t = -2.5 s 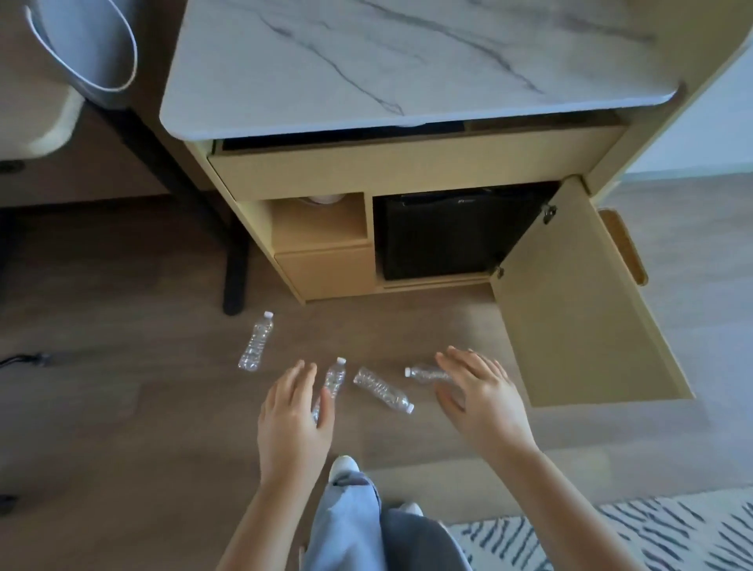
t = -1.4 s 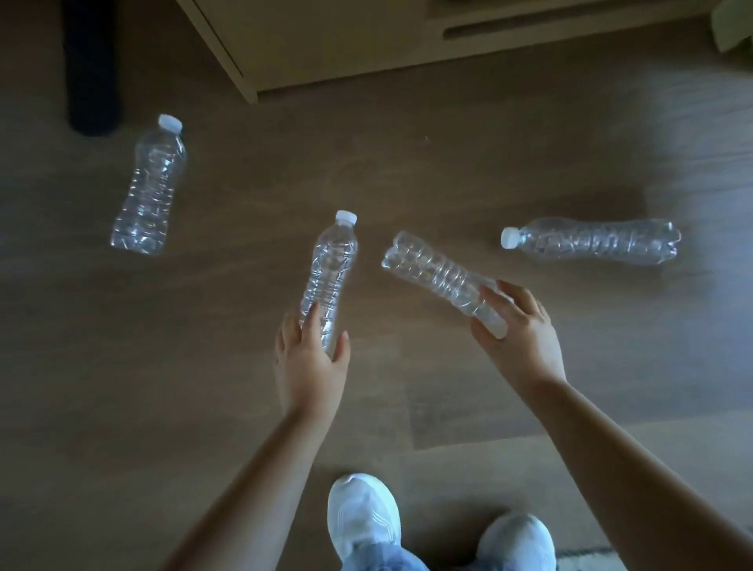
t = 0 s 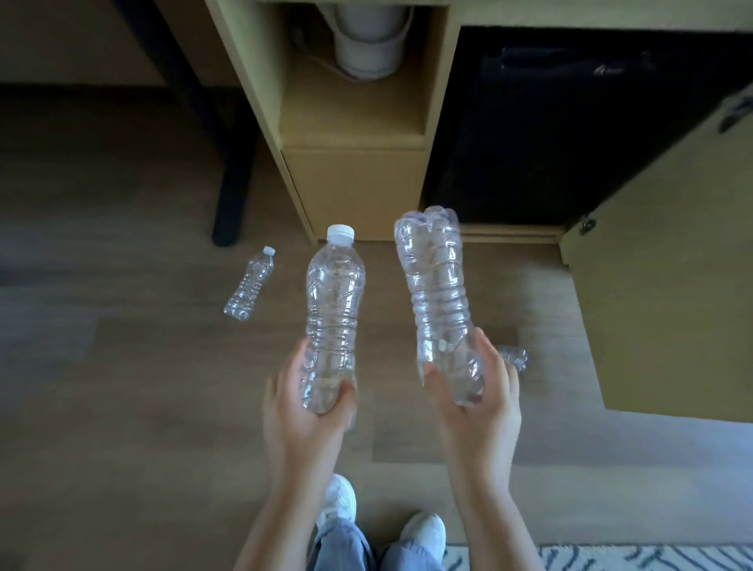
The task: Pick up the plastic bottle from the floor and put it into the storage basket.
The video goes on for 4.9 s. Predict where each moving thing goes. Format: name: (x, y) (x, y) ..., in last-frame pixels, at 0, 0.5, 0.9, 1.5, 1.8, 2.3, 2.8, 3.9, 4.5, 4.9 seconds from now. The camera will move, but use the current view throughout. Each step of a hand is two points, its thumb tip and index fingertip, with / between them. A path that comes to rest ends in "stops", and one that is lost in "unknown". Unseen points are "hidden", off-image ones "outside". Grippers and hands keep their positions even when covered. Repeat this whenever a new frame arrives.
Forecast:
clear plastic bottle with white cap: (333, 324) hidden hidden hidden hidden hidden hidden outside (750, 182) (680, 214)
clear plastic bottle with white cap: (440, 308) hidden hidden hidden hidden hidden hidden outside outside (715, 220)

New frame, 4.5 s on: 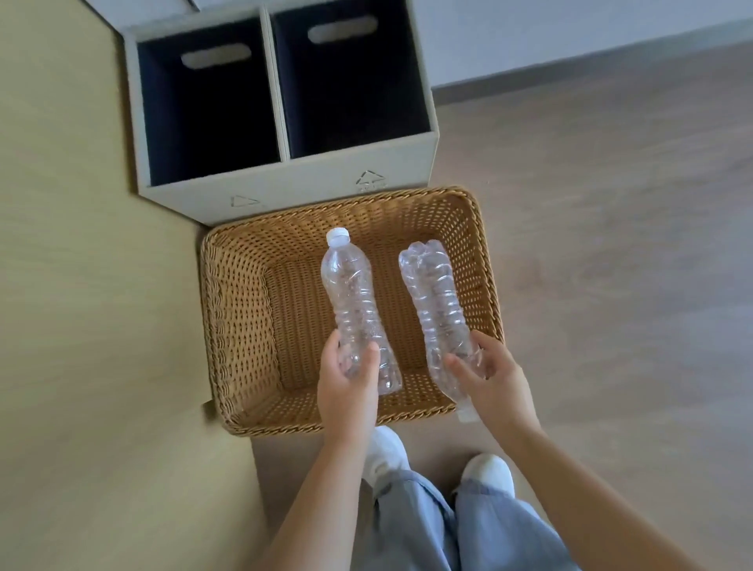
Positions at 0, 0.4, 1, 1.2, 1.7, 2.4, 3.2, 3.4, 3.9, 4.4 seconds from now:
clear plastic bottle with white cap: (359, 311) (369, 301) (391, 306) stops
clear plastic bottle with white cap: (441, 323) (419, 305) (428, 307) stops
left hand: (374, 341)/(340, 324) (382, 329)/(356, 313) (402, 336)/(381, 318) (406, 336)/(382, 317) (369, 330)/(345, 313) unknown
right hand: (446, 354)/(468, 329) (417, 328)/(439, 310) (427, 330)/(443, 315) (429, 329)/(451, 315) (446, 316)/(457, 295) unknown

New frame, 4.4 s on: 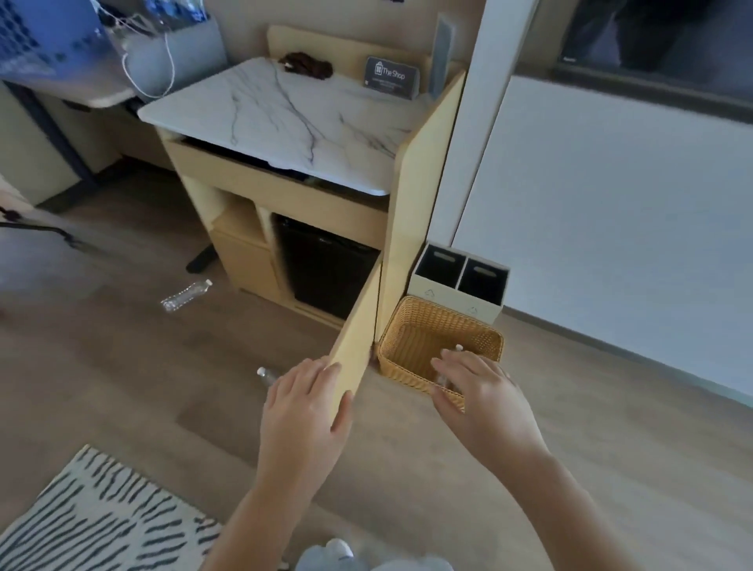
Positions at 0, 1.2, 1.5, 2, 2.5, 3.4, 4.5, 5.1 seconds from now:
clear plastic bottle with white cap: (186, 295) (186, 295) (186, 295) (186, 295) (186, 295) (191, 293) (261, 336) (255, 336)
left hand: (344, 402)/(335, 376) outside outside outside (112, 274)/(108, 262) (183, 302)/(180, 290) (246, 343)/(253, 330) (240, 343)/(247, 330)
right hand: (435, 388)/(434, 362) outside outside (3, 224)/(17, 214) (139, 272)/(142, 263) (191, 300)/(194, 292) (266, 382)/(279, 371) (268, 382)/(280, 367)

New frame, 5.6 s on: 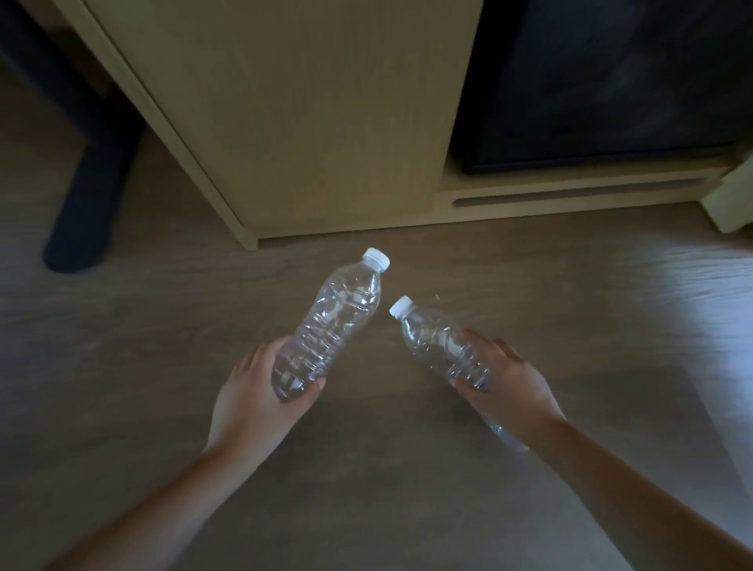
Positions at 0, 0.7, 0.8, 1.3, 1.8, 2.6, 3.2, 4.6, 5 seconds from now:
clear plastic bottle with white cap: (328, 327) outside hidden hidden hidden hidden hidden hidden hidden

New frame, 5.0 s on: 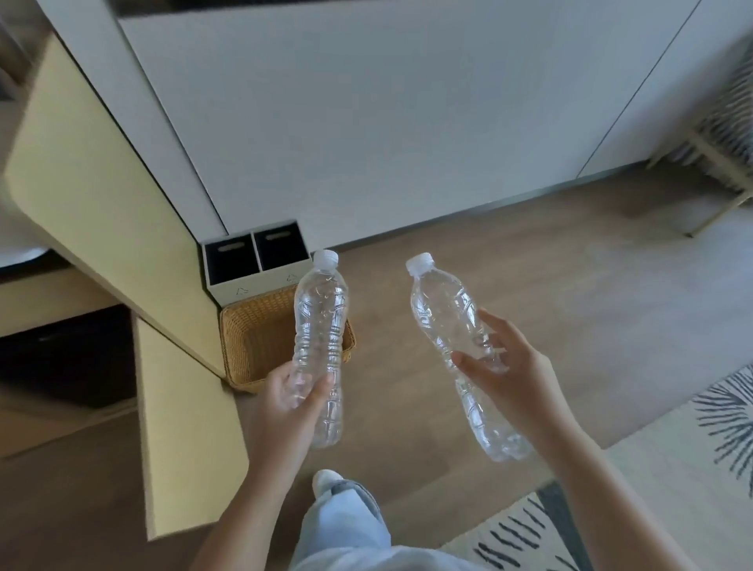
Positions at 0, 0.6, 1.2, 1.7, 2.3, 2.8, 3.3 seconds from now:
clear plastic bottle with white cap: (319, 346) (271, 218) (232, 222) (253, 297) (265, 340) (268, 345) (271, 346)
clear plastic bottle with white cap: (466, 357) (355, 226) (292, 215) (298, 294) (293, 337) (290, 347) (291, 348)
left hand: (337, 372)/(304, 358) (282, 233)/(265, 232) (247, 228)/(233, 229) (263, 302)/(254, 306) (272, 345)/(259, 347) (273, 354)/(262, 354) (276, 354)/(264, 355)
right hand: (452, 357)/(471, 309) (344, 226)/(358, 198) (285, 212)/(289, 201) (292, 289)/(303, 282) (289, 336)/(299, 331) (286, 343)/(297, 339) (287, 347)/(298, 339)

